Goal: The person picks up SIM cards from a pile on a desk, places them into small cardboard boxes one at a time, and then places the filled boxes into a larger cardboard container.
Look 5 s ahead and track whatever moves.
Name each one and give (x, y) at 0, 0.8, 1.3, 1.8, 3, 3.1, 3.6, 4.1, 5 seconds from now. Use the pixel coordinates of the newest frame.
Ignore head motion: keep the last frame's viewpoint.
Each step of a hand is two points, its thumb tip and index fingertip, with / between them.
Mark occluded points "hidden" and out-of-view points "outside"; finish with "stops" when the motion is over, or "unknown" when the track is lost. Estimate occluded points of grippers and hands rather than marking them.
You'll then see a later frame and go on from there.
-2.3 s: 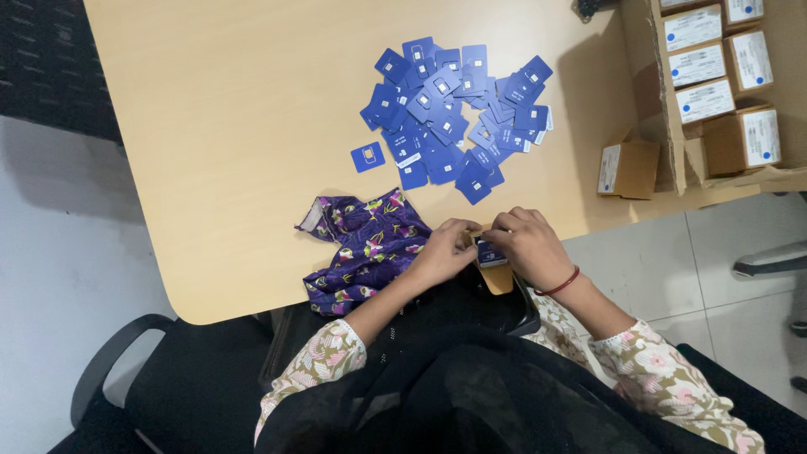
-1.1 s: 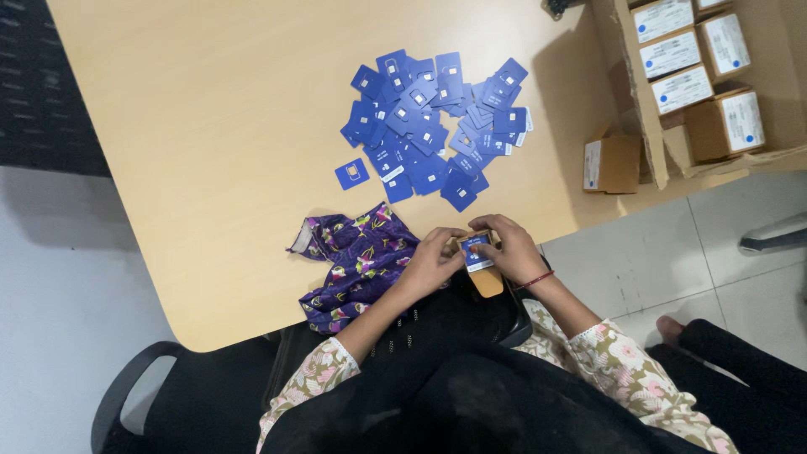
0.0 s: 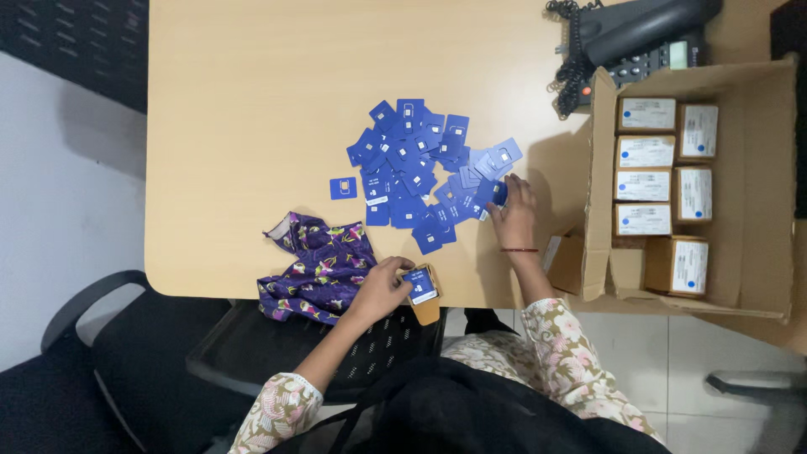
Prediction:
small open cardboard box: (422, 293) (400, 305) (383, 314) stops
stack of blue SIM cards: (499, 193) (423, 262) (381, 250) (388, 253) (396, 254) (397, 257) (397, 256) (401, 254) (406, 262)
blue SIM card: hidden (477, 206) (483, 206) (379, 248) hidden hidden hidden hidden hidden
blue SIM card: hidden hidden (453, 216) (453, 216) (455, 218) (455, 218) (470, 214) (413, 231) hidden
left hand: (408, 283)/(411, 264) (417, 240)/(420, 230) (352, 226)/(398, 227) (398, 243)/(412, 235) (387, 243)/(403, 233) (386, 244)/(402, 235) (388, 238)/(407, 231) (385, 233)/(409, 228) (407, 247)/(424, 244)
right hand: (490, 204)/(507, 176) (427, 268)/(423, 252) (485, 213)/(496, 194) (393, 267)/(393, 243) (424, 234)/(425, 226) (450, 231)/(453, 206) (465, 223)/(475, 209) (414, 245)/(419, 217) (402, 284)/(385, 223)

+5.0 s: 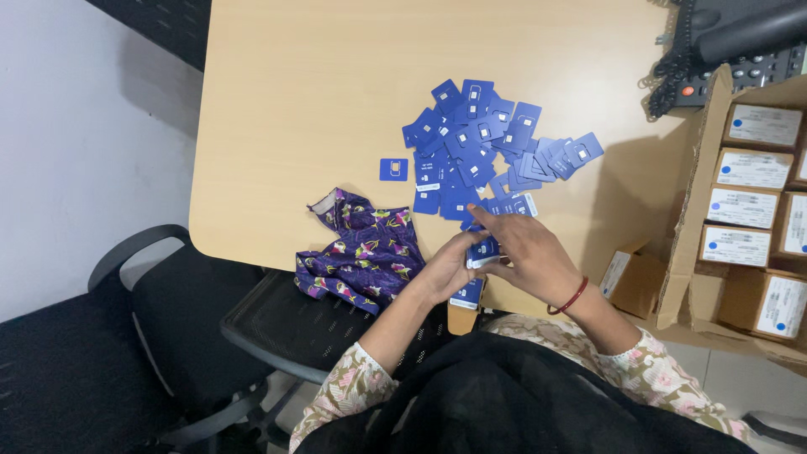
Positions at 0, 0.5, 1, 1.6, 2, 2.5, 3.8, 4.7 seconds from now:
stack of blue SIM cards: (482, 251) (483, 245) (478, 255) (484, 255) (455, 272) (456, 281) hidden hidden
stack of blue SIM cards: hidden hidden hidden hidden hidden hidden (501, 207) (460, 205)
left hand: (478, 235)/(495, 235) (468, 219)/(497, 219) (479, 243)/(492, 232) (484, 269)/(507, 249) (446, 265)/(443, 237) (444, 271)/(442, 256) (459, 266)/(443, 250) (460, 212)/(472, 205)
right hand: (481, 272)/(472, 206) (487, 264)/(476, 212) (478, 275)/(472, 232) (491, 259)/(480, 247) (467, 266)/(462, 258) (465, 275)/(445, 273) (498, 219)/(497, 197) (488, 214)/(486, 205)

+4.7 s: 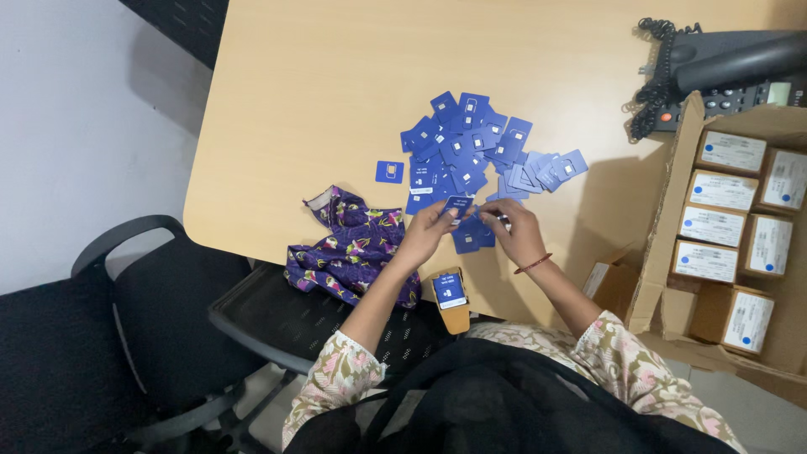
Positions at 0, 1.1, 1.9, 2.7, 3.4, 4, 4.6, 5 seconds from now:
stack of blue SIM cards: (456, 208) (442, 198) (438, 204) (448, 215) (465, 228) (459, 223) (468, 237) (457, 220)
blue SIM card: (496, 216) (467, 217) (499, 212) hidden hidden hidden hidden hidden
blue SIM card: (569, 165) (569, 165) (569, 165) (569, 165) (569, 165) (564, 169) (469, 234) hidden
left hand: (457, 214)/(468, 209) (444, 200)/(455, 192) (418, 182)/(451, 187) (449, 205)/(460, 197) (470, 218)/(486, 225) (464, 212)/(480, 214) (461, 199)/(491, 227) (458, 203)/(480, 213)
right hand: (484, 219)/(482, 210) (460, 232)/(467, 204) (522, 202)/(485, 198) (460, 247)/(473, 189) (526, 160)/(535, 142) (575, 166)/(578, 151) (482, 228)/(472, 216) (535, 185)/(558, 152)

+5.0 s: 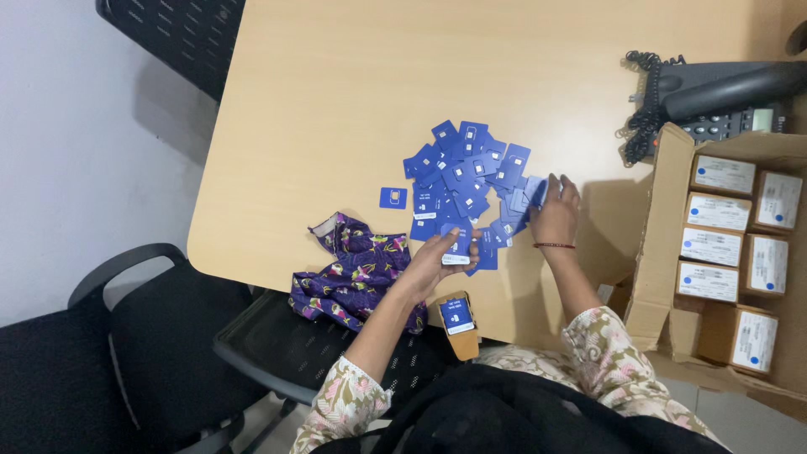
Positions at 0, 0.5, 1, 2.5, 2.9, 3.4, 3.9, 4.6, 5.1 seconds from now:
stack of blue SIM cards: (456, 243) (449, 234) (458, 232) (445, 224) (443, 235) (440, 235) (447, 239) (469, 241) (462, 227)
blue SIM card: (537, 192) (537, 185) (464, 228) hidden hidden hidden hidden hidden hidden
blue SIM card: hidden hidden (556, 191) (556, 191) (553, 189) (567, 182) (496, 228) hidden hidden
left hand: (456, 227)/(479, 236) (445, 223)/(467, 222) (470, 243)/(458, 211) (422, 211)/(461, 214) (442, 223)/(453, 219) (431, 213)/(455, 213) (425, 210)/(465, 221) (446, 225)/(471, 221) (452, 226)/(467, 222)
right hand: (533, 208)/(554, 175) (517, 193)/(556, 163) (463, 223)/(458, 202) (460, 226)/(462, 230) (539, 197)/(565, 173) (572, 186)/(580, 185) (505, 212)/(496, 209) (466, 263)/(449, 193) (483, 222)/(484, 205)

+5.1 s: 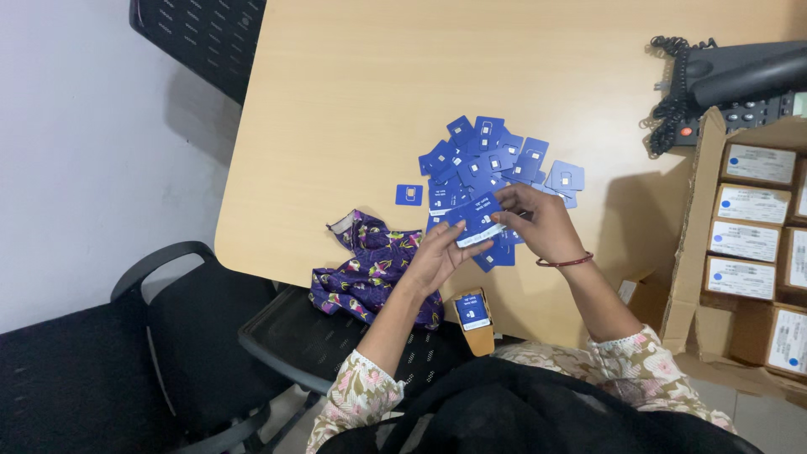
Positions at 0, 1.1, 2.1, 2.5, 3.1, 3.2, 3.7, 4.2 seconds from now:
stack of blue SIM cards: (474, 222) (473, 219) (467, 246) (468, 232) (474, 242) (477, 247) (509, 250) (539, 244)
left hand: (463, 221)/(478, 217) (450, 215)/(471, 215) (460, 229)/(468, 221) (453, 219)/(481, 218) (466, 232)/(481, 220) (470, 236)/(485, 222) (503, 237)/(523, 237) (521, 226)/(546, 238)
right hand: (495, 217)/(497, 200) (494, 213)/(498, 199) (469, 257)/(446, 207) (469, 259)/(462, 199) (473, 266)/(463, 216) (476, 266)/(467, 220) (509, 272)/(511, 218) (549, 256)/(553, 245)

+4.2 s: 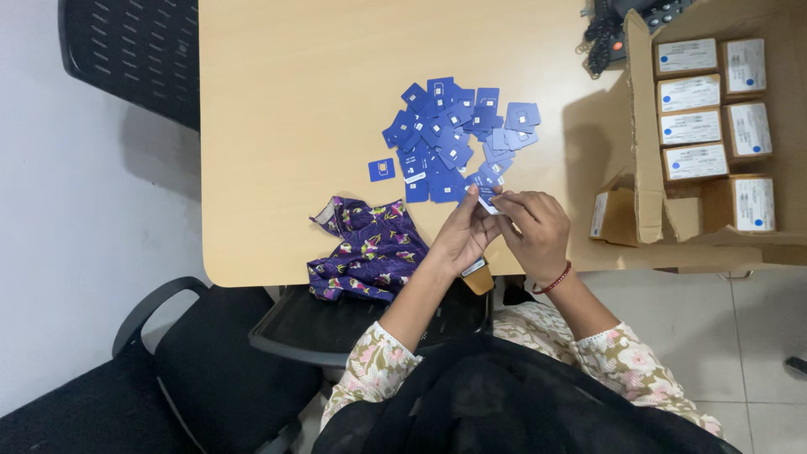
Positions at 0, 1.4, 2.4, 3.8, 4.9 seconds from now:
small open cardboard box: (475, 272) (474, 265) (468, 269) (474, 272) (486, 248)
stack of blue SIM cards: (489, 201) (470, 264) (462, 263) (470, 264) hidden
left hand: (471, 186)/(499, 192) (458, 245)/(465, 235) (458, 246)/(464, 238) (462, 260)/(463, 242) (470, 231)/(482, 217)
right hand: (498, 211)/(497, 199) (489, 292)/(481, 278) (476, 281)/(465, 273) (481, 264)/(480, 249) (505, 257)/(485, 231)

